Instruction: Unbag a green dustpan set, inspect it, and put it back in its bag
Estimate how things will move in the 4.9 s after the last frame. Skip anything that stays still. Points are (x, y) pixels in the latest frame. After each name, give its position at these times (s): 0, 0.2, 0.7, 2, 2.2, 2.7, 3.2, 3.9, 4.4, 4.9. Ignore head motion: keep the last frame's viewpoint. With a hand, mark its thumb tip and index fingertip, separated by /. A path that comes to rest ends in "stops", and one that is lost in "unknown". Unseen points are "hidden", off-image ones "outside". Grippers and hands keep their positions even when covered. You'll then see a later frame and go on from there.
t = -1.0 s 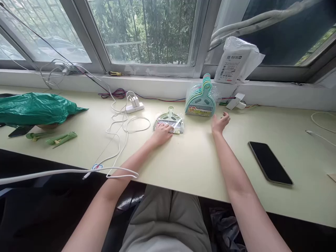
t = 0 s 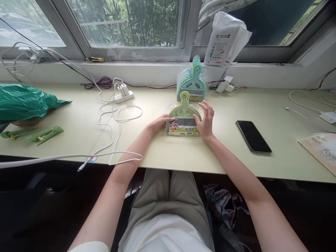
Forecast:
light green dustpan: (184, 118) (180, 114) (179, 109) (190, 114) (188, 114) (183, 116) (178, 118) (183, 126) (181, 132) (180, 126)
green hand brush with grey bristles: (184, 118) (180, 113) (179, 108) (189, 112) (187, 112) (183, 116) (178, 119) (183, 125) (184, 126) (212, 116)
clear plastic bag: (184, 120) (180, 116) (178, 110) (148, 103) stops
colorful paper label strip: (183, 130) (181, 124) (185, 118) (194, 118) (193, 119) (189, 119) (225, 115) (227, 111) stops
left hand: (176, 119)/(177, 120) (172, 117)/(174, 114) (171, 118)/(174, 109) (148, 112)/(140, 102) (154, 109)/(149, 101) unknown
right hand: (195, 114)/(198, 105) (183, 125)/(183, 126) (189, 117)/(189, 117) (197, 116)/(202, 114) (196, 115)/(200, 113) (191, 117)/(191, 117) (222, 110)/(215, 111) (190, 119)/(190, 120) (189, 119)/(187, 123) (211, 112)/(206, 113)

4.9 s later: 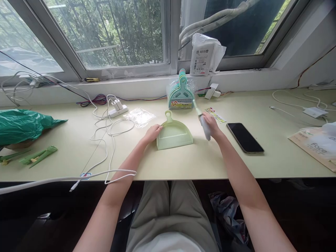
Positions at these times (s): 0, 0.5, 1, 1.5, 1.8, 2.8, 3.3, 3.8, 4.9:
light green dustpan: (174, 134) (168, 133) (168, 134) (170, 137) (171, 137) (187, 140) (186, 140) (187, 139) (188, 138)
green hand brush with grey bristles: (203, 122) (196, 135) (195, 136) (197, 135) (196, 132) (186, 140) (186, 141) (187, 139) (188, 138)
left hand: (162, 126)/(161, 132) (157, 125)/(159, 126) (158, 124)/(157, 129) (161, 125)/(157, 133) (161, 125)/(159, 133) (175, 133)/(173, 138) (168, 134)/(172, 130) (168, 133)/(172, 131) (168, 133)/(173, 132)
right hand: (201, 118)/(197, 120) (199, 124)/(198, 127) (190, 130)/(194, 129) (193, 127)/(196, 127) (193, 125)/(195, 125) (179, 132)/(182, 131) (178, 135)/(180, 134) stops

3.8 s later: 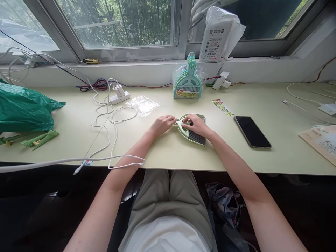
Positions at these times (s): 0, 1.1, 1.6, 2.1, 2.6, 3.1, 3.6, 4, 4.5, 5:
light green dustpan: (191, 130) (192, 129) (188, 125) (178, 115) (173, 112) (174, 113) (174, 114) (177, 115) (178, 115) (178, 112)
green hand brush with grey bristles: (191, 130) (192, 129) (188, 126) (178, 116) (173, 113) (174, 114) (174, 115) (176, 114) (178, 113) (177, 110)
colorful paper label strip: (223, 107) (223, 107) (223, 107) (220, 105) (200, 114) (201, 117) (203, 106) (180, 125) (183, 122) (181, 118)
left hand: (171, 122)/(176, 121) (172, 123)/(177, 123) (181, 117)/(180, 108) (172, 114)/(171, 112) (165, 111)/(164, 108) (167, 112)/(166, 108) (167, 112)/(165, 109) (174, 116)/(171, 111) (176, 122)/(173, 111) (175, 119)/(170, 108)
right hand: (182, 125)/(184, 124) (184, 126)/(186, 125) (187, 116)/(191, 117) (210, 112)/(214, 107) (208, 114)/(209, 112) (206, 118)/(206, 112) (206, 108)/(207, 103) (185, 122)/(185, 119) (187, 119)/(189, 118) (191, 113)/(200, 105)

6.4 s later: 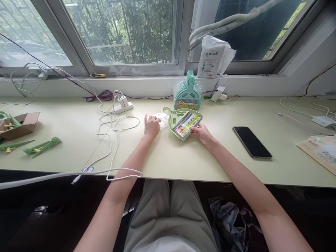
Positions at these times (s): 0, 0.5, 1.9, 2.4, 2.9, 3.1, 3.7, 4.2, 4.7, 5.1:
light green dustpan: (183, 122) (181, 127) (183, 117) (182, 118) (184, 117) stops
green hand brush with grey bristles: (182, 121) (179, 126) (182, 116) (181, 117) (183, 115) stops
clear plastic bag: (159, 120) (154, 119) (168, 108) (173, 113) (180, 112) (184, 112) (185, 113) stops
left hand: (160, 125)/(164, 123) (154, 123)/(156, 125) (170, 120)/(173, 119) (175, 124)/(179, 124) (174, 123)/(176, 119) (179, 127)/(180, 120) (182, 128)/(186, 124) (179, 127)/(179, 122) stops

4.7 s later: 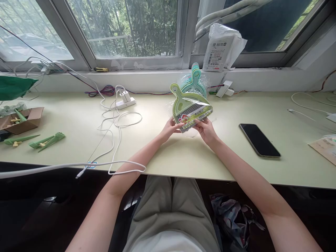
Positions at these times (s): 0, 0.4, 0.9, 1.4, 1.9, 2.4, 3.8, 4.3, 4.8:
light green dustpan: (190, 110) (189, 110) (189, 110) (189, 110) (183, 110) (179, 112) (186, 113) (189, 111) (188, 111)
green hand brush with grey bristles: (189, 109) (189, 110) (188, 109) (188, 110) (183, 110) (178, 110) (186, 112) stops
clear plastic bag: (190, 111) (189, 111) (189, 111) (189, 112) (183, 114) (179, 114) (186, 115) (189, 113) (188, 112)
colorful paper label strip: (194, 117) (194, 117) (193, 117) (193, 117) (187, 118) (182, 117) (187, 121) (189, 119) (187, 121)
left hand: (184, 124)/(183, 116) (183, 124)/(182, 116) (183, 124)/(181, 116) (182, 124)/(180, 115) (176, 122)/(175, 114) (169, 121)/(171, 116) (176, 125)/(177, 118) (180, 122)/(180, 118) (172, 119)/(174, 120)
right hand: (195, 120)/(196, 116) (194, 120)/(196, 117) (194, 120)/(195, 117) (195, 119)/(194, 118) (196, 118)/(194, 120) (198, 121)/(195, 113) (199, 119)/(202, 111) (202, 120)/(205, 111) (200, 120)/(201, 113)

